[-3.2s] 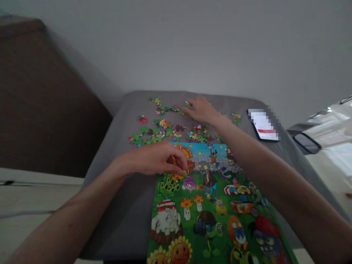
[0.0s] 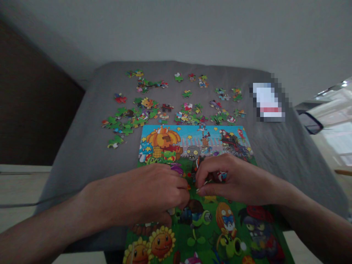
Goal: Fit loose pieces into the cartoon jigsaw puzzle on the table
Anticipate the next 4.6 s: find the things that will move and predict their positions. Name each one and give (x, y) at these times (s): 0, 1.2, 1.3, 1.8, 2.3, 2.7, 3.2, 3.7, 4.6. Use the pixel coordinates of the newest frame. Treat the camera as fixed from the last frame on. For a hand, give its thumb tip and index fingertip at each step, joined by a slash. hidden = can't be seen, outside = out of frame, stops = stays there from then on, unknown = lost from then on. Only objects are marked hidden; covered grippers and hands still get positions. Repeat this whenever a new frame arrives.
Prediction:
green jigsaw piece: (194, 192) (192, 183) (193, 184) (194, 184) (198, 191) (202, 185) (231, 133) (261, 116) (240, 124)
left hand: (166, 223)/(181, 209) (170, 206)/(173, 198) (171, 203)/(171, 193) (169, 199)/(167, 190) (169, 205)/(166, 191) (171, 203)/(165, 191) (168, 201)/(164, 191) (163, 205)/(162, 190) (169, 210)/(165, 191)
right hand: (197, 193)/(200, 194) (199, 186)/(203, 187) (198, 185)/(203, 186) (198, 186)/(202, 186) (202, 198)/(195, 191) (202, 190)/(197, 191) (223, 140)/(220, 135) (250, 117)/(258, 112) (232, 127)/(239, 124)

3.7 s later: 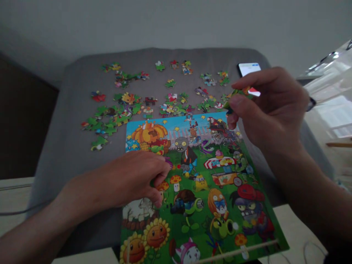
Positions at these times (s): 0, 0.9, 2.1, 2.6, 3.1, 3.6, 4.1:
green jigsaw piece: (237, 98) (219, 110) (216, 117) (205, 143) (204, 146) (206, 149) (207, 156)
left hand: (156, 200)/(152, 186) (162, 204)/(156, 187) (153, 142)/(142, 145) (153, 141)/(141, 145) stops
right hand: (225, 100)/(234, 94) (210, 114)/(217, 109) (217, 118)/(211, 114) (208, 140)/(206, 141) (208, 145)/(209, 140) (209, 146)/(205, 145) (213, 154)/(201, 159)

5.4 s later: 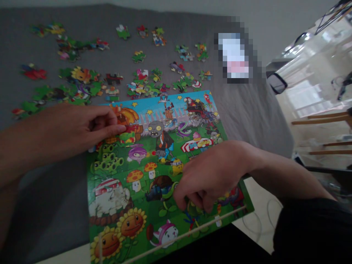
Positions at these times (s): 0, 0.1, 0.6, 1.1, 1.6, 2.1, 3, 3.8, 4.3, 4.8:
green jigsaw piece: (173, 203) (172, 203) (170, 207) (170, 209) (165, 207) stops
left hand: (118, 129)/(108, 132) (119, 129)/(108, 132) (122, 130)/(106, 129) (124, 129)/(108, 130) (124, 131)/(106, 130) (123, 133)/(111, 137) (121, 131)/(108, 140) (113, 109)/(108, 120) (98, 90)/(99, 106) (100, 94)/(98, 110)
right hand: (210, 214)/(192, 217) (208, 215)/(188, 219) (196, 215)/(173, 214) (198, 225)/(177, 229) (181, 198)/(177, 198) (188, 85)/(178, 80) (196, 84)/(192, 72) (199, 79)/(192, 73) (198, 78)/(191, 72) (217, 78)/(250, 53)

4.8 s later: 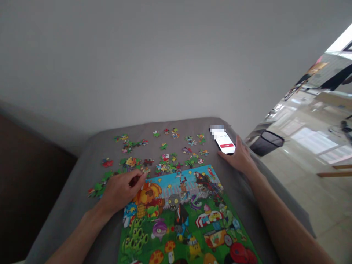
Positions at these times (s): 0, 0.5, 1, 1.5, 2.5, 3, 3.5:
green, orange and yellow jigsaw piece: (201, 139) (201, 139) (201, 139) (202, 138) (198, 209) (198, 206) (222, 169)
left hand: (146, 175)/(140, 184) (145, 176)/(138, 187) (140, 173)/(135, 183) (144, 175)/(138, 183) (165, 240)/(172, 194) (161, 214)/(170, 192) (118, 182)/(123, 188)
right hand: (218, 152)/(236, 135) (221, 146)/(231, 132) (201, 142)/(201, 135) (197, 137)/(194, 136) (197, 210)/(196, 211) (201, 204)/(198, 207) (219, 167)/(220, 163)

